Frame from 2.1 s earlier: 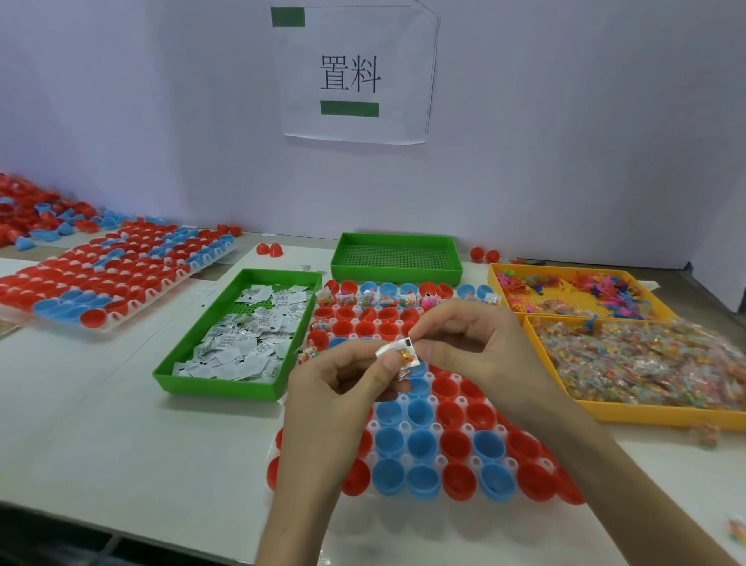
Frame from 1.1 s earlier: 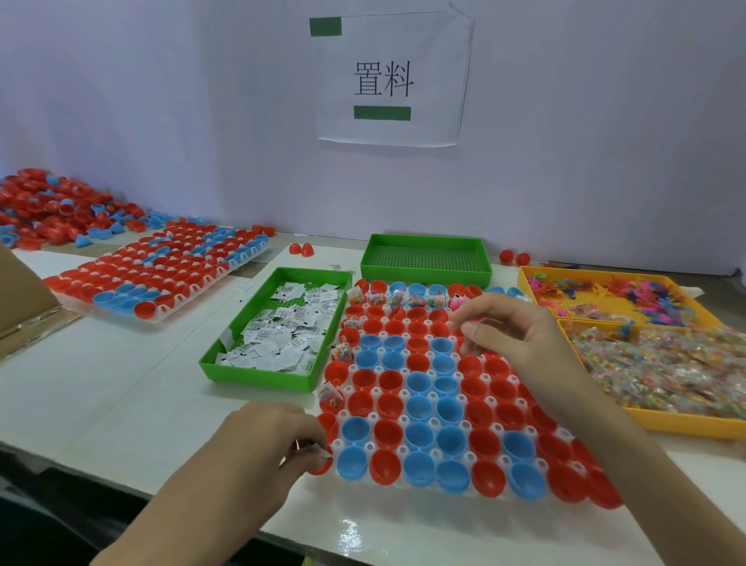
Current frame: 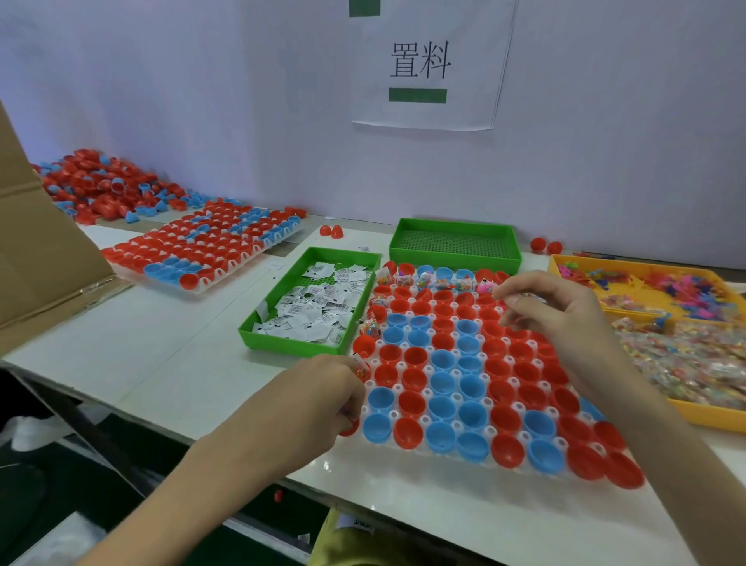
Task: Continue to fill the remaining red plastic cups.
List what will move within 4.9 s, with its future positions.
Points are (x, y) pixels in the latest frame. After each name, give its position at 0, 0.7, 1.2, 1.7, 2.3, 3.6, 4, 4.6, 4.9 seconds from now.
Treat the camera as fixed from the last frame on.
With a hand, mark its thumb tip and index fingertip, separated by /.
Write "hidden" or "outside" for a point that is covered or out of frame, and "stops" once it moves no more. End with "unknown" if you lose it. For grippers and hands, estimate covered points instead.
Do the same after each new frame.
paper slip, candy packet and pink toy bundle: hidden hidden hidden hidden (433, 272) (493, 311) (476, 320) (478, 334) (479, 324)
left hand: (354, 413)/(355, 419) (362, 394)/(364, 393) (336, 320)/(331, 311) (323, 284)/(322, 283) (425, 270)/(423, 263) (331, 274)/(307, 258) (485, 320)/(483, 308) (470, 310)/(474, 305) (489, 323)/(484, 319)
right hand: (507, 298)/(496, 295) (509, 301)/(498, 299) (620, 329)/(633, 312) (630, 310)/(637, 313) (530, 279)/(529, 280) (499, 300)/(494, 294) (483, 316)/(472, 308) (477, 325)/(474, 316) (477, 318)/(479, 308)

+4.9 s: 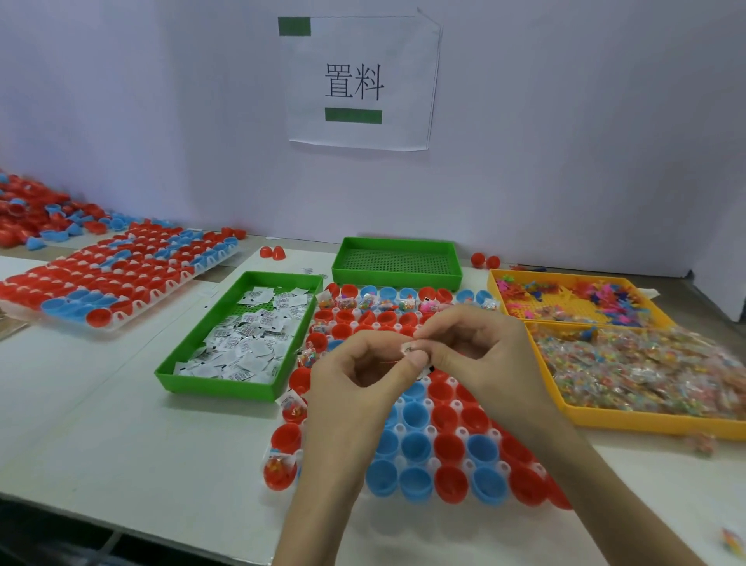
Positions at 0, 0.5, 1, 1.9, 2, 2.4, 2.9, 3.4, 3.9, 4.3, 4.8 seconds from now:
paper slip, candy packet and pink toy bundle: (415, 354) (394, 357) (380, 356) (399, 351) (399, 351) (392, 347) (395, 344) (294, 301) (332, 300) (343, 315) (347, 328)
left hand: (425, 352)/(419, 349) (401, 356)/(398, 347) (386, 358)/(376, 339) (405, 350)/(395, 323) (405, 351)/(397, 328) (396, 348)/(388, 341) (403, 355)/(395, 349) (309, 305)/(289, 289) (340, 304)/(338, 297) (348, 323)/(350, 318) (346, 329)/(353, 329)
right hand: (413, 347)/(415, 337) (519, 309)/(516, 306) (537, 310)/(529, 310) (410, 361)/(399, 329) (410, 359)/(398, 330) (400, 361)/(399, 336) (403, 358)/(401, 339) (445, 322)/(441, 312) (441, 323)/(437, 319) (453, 315)/(449, 310) (460, 311)/(455, 308)

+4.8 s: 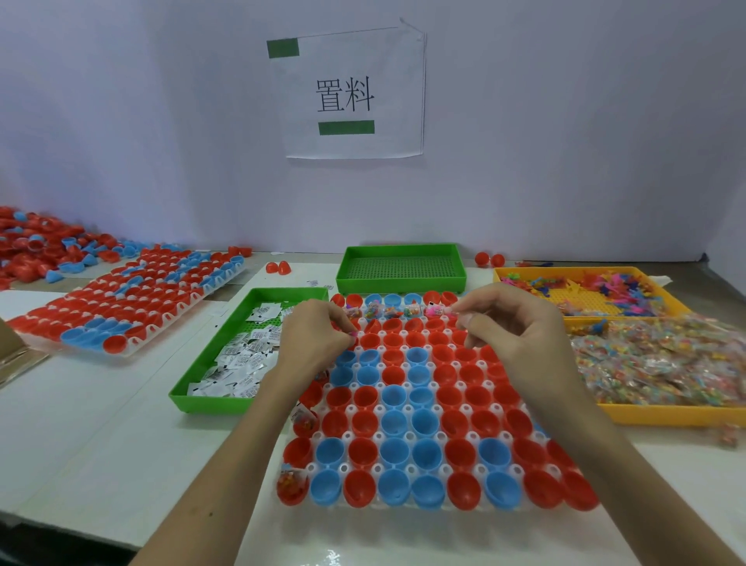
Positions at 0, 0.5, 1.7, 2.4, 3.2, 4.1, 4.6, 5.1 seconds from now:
paper slip with multicolored candy packet and toy: hidden hidden hidden (271, 309) (427, 324) (389, 329) (391, 336) (397, 339)
left hand: (351, 339)/(358, 339) (355, 343)/(358, 334) (269, 306)/(264, 308) (269, 291)/(262, 298) (422, 316)/(430, 319) (383, 331)/(393, 320) (386, 337)/(394, 325) (398, 346)/(405, 328)
right hand: (460, 315)/(454, 313) (509, 290)/(502, 285) (590, 308)/(582, 301) (556, 294)/(552, 290) (462, 339)/(464, 323) (543, 298)/(537, 294) (520, 308)/(518, 306) (439, 319)/(438, 308)

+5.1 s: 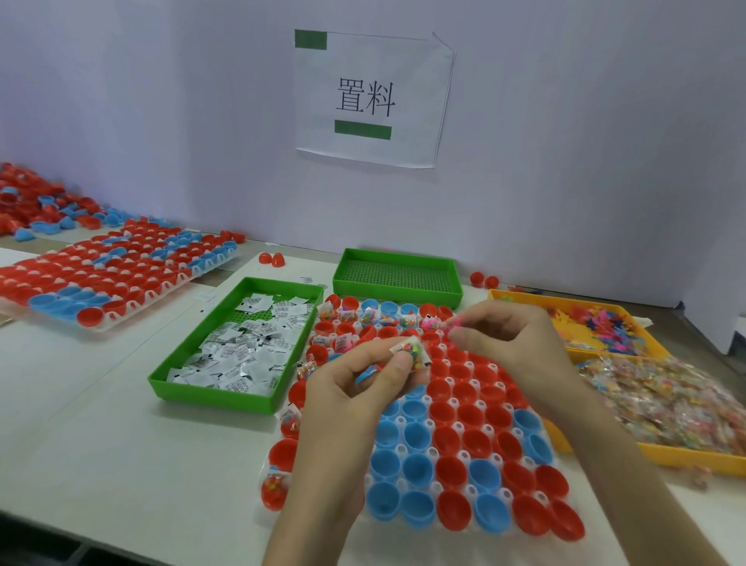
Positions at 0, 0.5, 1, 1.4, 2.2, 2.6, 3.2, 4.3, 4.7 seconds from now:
paper slip with multicolored candy packet and toy: (411, 352) (423, 374) (411, 362) (397, 376) (332, 356) (333, 374) stops
left hand: (413, 360)/(419, 343) (416, 374)/(416, 375) (410, 366)/(408, 366) (406, 389)/(403, 375) (346, 361)/(344, 356) (349, 374)/(346, 368) (346, 378)/(338, 374) (281, 339)/(280, 341) (262, 316)/(271, 306)
right hand: (447, 337)/(447, 325) (425, 359)/(411, 349) (413, 378)/(406, 362) (404, 392)/(411, 378) (432, 352)/(432, 349) (430, 357)/(427, 354) (433, 355)/(431, 354) (550, 361)/(550, 363) (573, 335)/(571, 336)

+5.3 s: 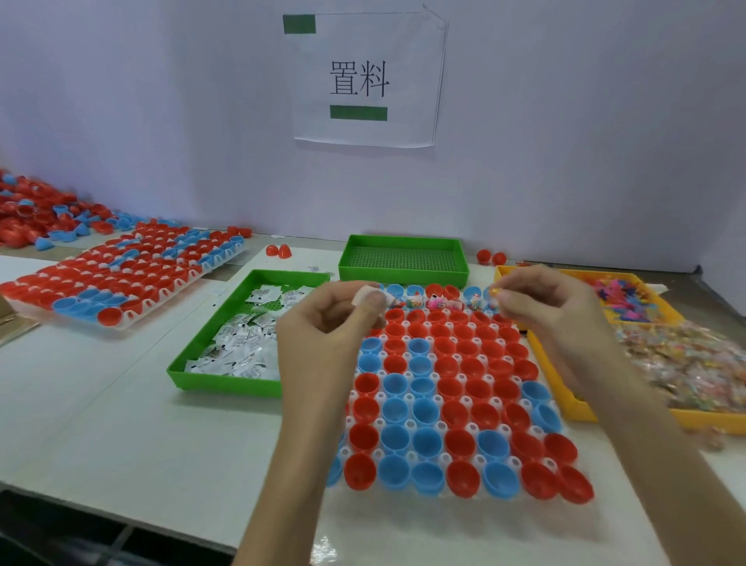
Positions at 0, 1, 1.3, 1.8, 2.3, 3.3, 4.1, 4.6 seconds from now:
orange candy packet with white paper slip: (371, 298) (414, 333) (420, 338) (403, 333) (416, 335) (406, 337) (346, 332) (346, 332)
small red toy: hidden hidden hidden hidden (442, 312) hidden hidden (406, 367)
left hand: (382, 294)/(382, 290) (410, 331)/(419, 328) (413, 336)/(418, 327) (393, 334)/(398, 316) (410, 336)/(415, 329) (407, 334)/(398, 312) (335, 329)/(335, 318) (332, 327)/(334, 315)
right hand: (494, 297)/(496, 286) (502, 294)/(498, 292) (557, 324)/(551, 311) (534, 306)/(531, 311) (440, 316)/(437, 306) (412, 341)/(408, 313) (403, 364)/(401, 361) (399, 367)/(400, 364)

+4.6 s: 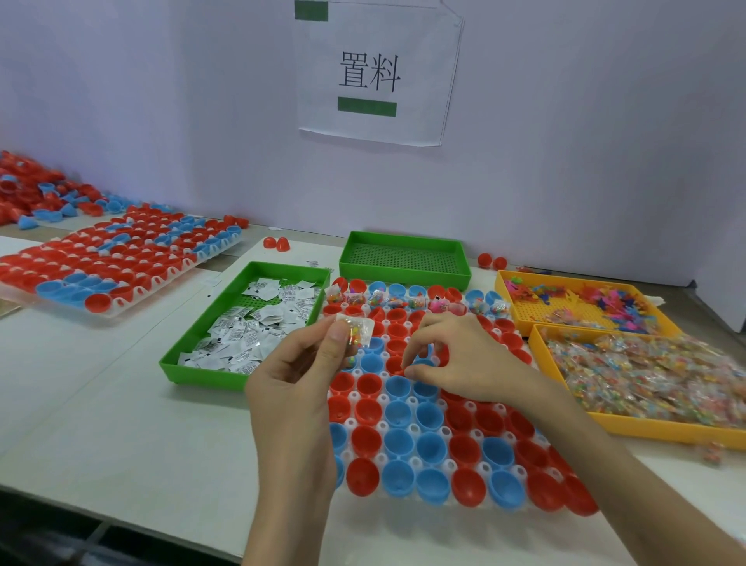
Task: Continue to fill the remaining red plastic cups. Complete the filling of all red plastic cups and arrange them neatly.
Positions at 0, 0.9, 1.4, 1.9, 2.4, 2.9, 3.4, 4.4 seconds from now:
orange candy packet with white paper slip: (356, 333) (304, 329) (346, 356) (337, 397) (335, 406) stops
small red toy: (406, 370) (448, 254) stops
left hand: (341, 327)/(343, 315) (290, 321)/(293, 307) (350, 353)/(356, 350) (347, 392)/(355, 388) (353, 400)/(349, 396) (359, 394)/(354, 374) (358, 391)/(355, 372) (352, 394)/(358, 377)
right hand: (400, 370)/(402, 367) (502, 264)/(489, 260) (540, 294)/(526, 289) (541, 293)/(527, 290) (545, 291)/(531, 288) (557, 288)/(545, 285) stops

